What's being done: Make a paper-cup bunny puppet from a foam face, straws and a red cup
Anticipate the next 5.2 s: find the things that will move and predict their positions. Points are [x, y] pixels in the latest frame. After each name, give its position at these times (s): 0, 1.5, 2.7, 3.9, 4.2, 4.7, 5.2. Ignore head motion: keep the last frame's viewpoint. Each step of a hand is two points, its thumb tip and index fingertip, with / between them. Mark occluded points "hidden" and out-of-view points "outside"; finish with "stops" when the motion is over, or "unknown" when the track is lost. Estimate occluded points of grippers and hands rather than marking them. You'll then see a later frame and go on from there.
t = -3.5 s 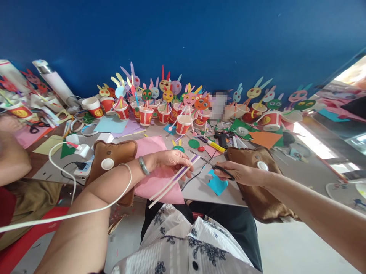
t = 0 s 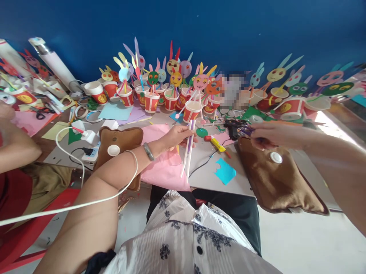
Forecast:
bunch of white and purple straws: [188, 148] [188, 146] [187, 146] [190, 146] [193, 150] [194, 160] [196, 162]
small purple-handled scissors: [246, 132] [196, 178] [196, 177] [237, 130] [236, 129] stops
left hand: [196, 130]/[195, 136] [192, 127]/[194, 132] [191, 126]/[192, 131] [195, 126]/[194, 130] [202, 130]/[198, 136] [206, 136]/[203, 142] [199, 140]/[204, 143]
right hand: [244, 132]/[258, 145] [200, 178]/[205, 186] [195, 175]/[207, 182] [234, 133]/[235, 129] [218, 128]/[220, 128] [199, 127]/[200, 135] [198, 130]/[202, 138]

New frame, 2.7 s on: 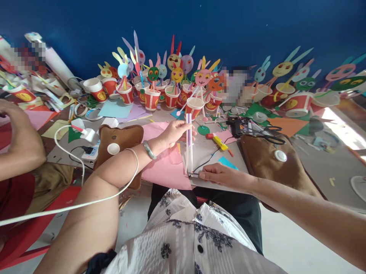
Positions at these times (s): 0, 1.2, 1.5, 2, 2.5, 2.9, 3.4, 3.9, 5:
bunch of white and purple straws: [189, 144] [191, 145] [194, 149] [196, 158] [197, 161] [195, 160] [194, 159] [194, 159] [192, 164]
small purple-handled scissors: [197, 176] [238, 128] [236, 128] [232, 128] stops
left hand: [193, 123]/[193, 128] [196, 124]/[195, 128] [205, 127]/[200, 134] [209, 134]/[205, 140] [200, 138]/[206, 141] [205, 135]/[207, 141] [207, 133]/[207, 142] [207, 132]/[206, 142] [204, 138]/[202, 144]
right hand: [197, 174]/[209, 181] [238, 131]/[238, 126] [221, 125]/[222, 125] [201, 125]/[202, 133] [200, 128]/[204, 136] [200, 129]/[203, 137] [203, 129]/[194, 127] [202, 130]/[194, 127] [202, 128]/[203, 137]

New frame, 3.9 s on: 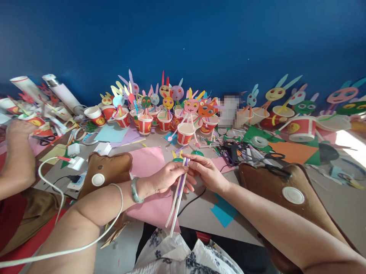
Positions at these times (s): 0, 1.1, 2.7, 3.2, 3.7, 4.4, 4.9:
bunch of white and purple straws: [178, 195] [176, 202] [174, 188] stops
roll of clear tape: [260, 142] [260, 142] hidden hidden hidden [270, 132] [263, 140]
green craft sheet: [273, 142] [273, 142] hidden [269, 155] [275, 154] stops
left hand: [193, 165]/[194, 174] [192, 170]/[191, 176] [182, 161]/[185, 165] stops
right hand: [188, 162]/[181, 156] [187, 160]/[190, 167] unknown

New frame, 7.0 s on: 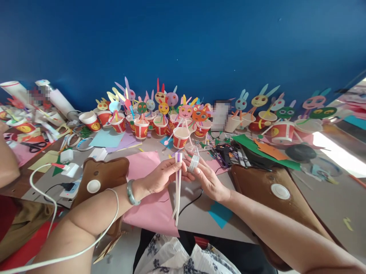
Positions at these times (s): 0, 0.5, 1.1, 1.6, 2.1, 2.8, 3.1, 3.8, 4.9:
bunch of white and purple straws: [178, 188] [180, 191] [181, 192] [180, 190] [180, 192] [180, 192] [180, 193] [178, 198] [173, 193]
roll of clear tape: [194, 163] [194, 164] [194, 164] [192, 165] [193, 167] [193, 168] [194, 167] [195, 177] [189, 176]
left hand: [184, 161]/[184, 171] [186, 163]/[186, 172] [187, 163]/[187, 171] [186, 161]/[186, 170] [184, 165]/[186, 174] [185, 164]/[185, 175] [185, 165]/[186, 175] [188, 170]/[187, 182] [185, 164]/[183, 174]
right hand: [194, 170]/[180, 162] [194, 167]/[189, 175] [193, 170]/[191, 175] [192, 168]/[195, 164] [198, 161]/[194, 159] [199, 156]/[192, 158] [202, 153]/[200, 161] [201, 160]/[197, 166] [205, 165]/[200, 156]

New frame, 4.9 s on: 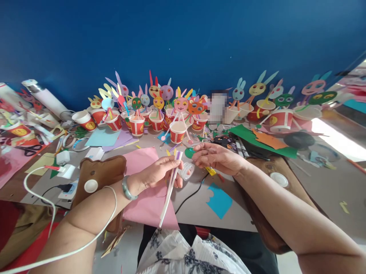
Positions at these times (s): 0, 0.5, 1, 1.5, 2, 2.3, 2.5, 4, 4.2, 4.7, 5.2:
bunch of white and purple straws: [170, 188] [171, 187] [170, 187] [172, 183] [172, 182] [173, 183] [174, 184] [172, 182] [171, 179] [171, 179] [174, 189]
small purple-handled scissors: hidden hidden hidden [211, 152] [200, 159] [198, 159] [197, 159] [205, 158] [202, 159] [197, 171] [195, 176]
roll of clear tape: [186, 170] [182, 167] [182, 166] [179, 160] [180, 160] [180, 161] [182, 162] [178, 159] [175, 157] [174, 154] [186, 165]
left hand: [182, 158]/[180, 169] [182, 158]/[181, 165] [183, 158]/[180, 165] [178, 151]/[177, 157] [177, 153]/[179, 160] [180, 154]/[181, 161] [181, 154]/[182, 162] [177, 152]/[177, 159] [175, 149]/[175, 156] [173, 147]/[174, 155] [182, 160]/[184, 170]
right hand: [202, 158]/[196, 149] [213, 149]/[215, 147] [217, 150]/[218, 147] [204, 153]/[210, 150] [195, 160]/[201, 159] [193, 161]/[199, 158] [193, 161]/[198, 159] [197, 162]/[205, 159] [193, 162]/[205, 159] [192, 175]/[197, 172] [194, 161]/[197, 158]

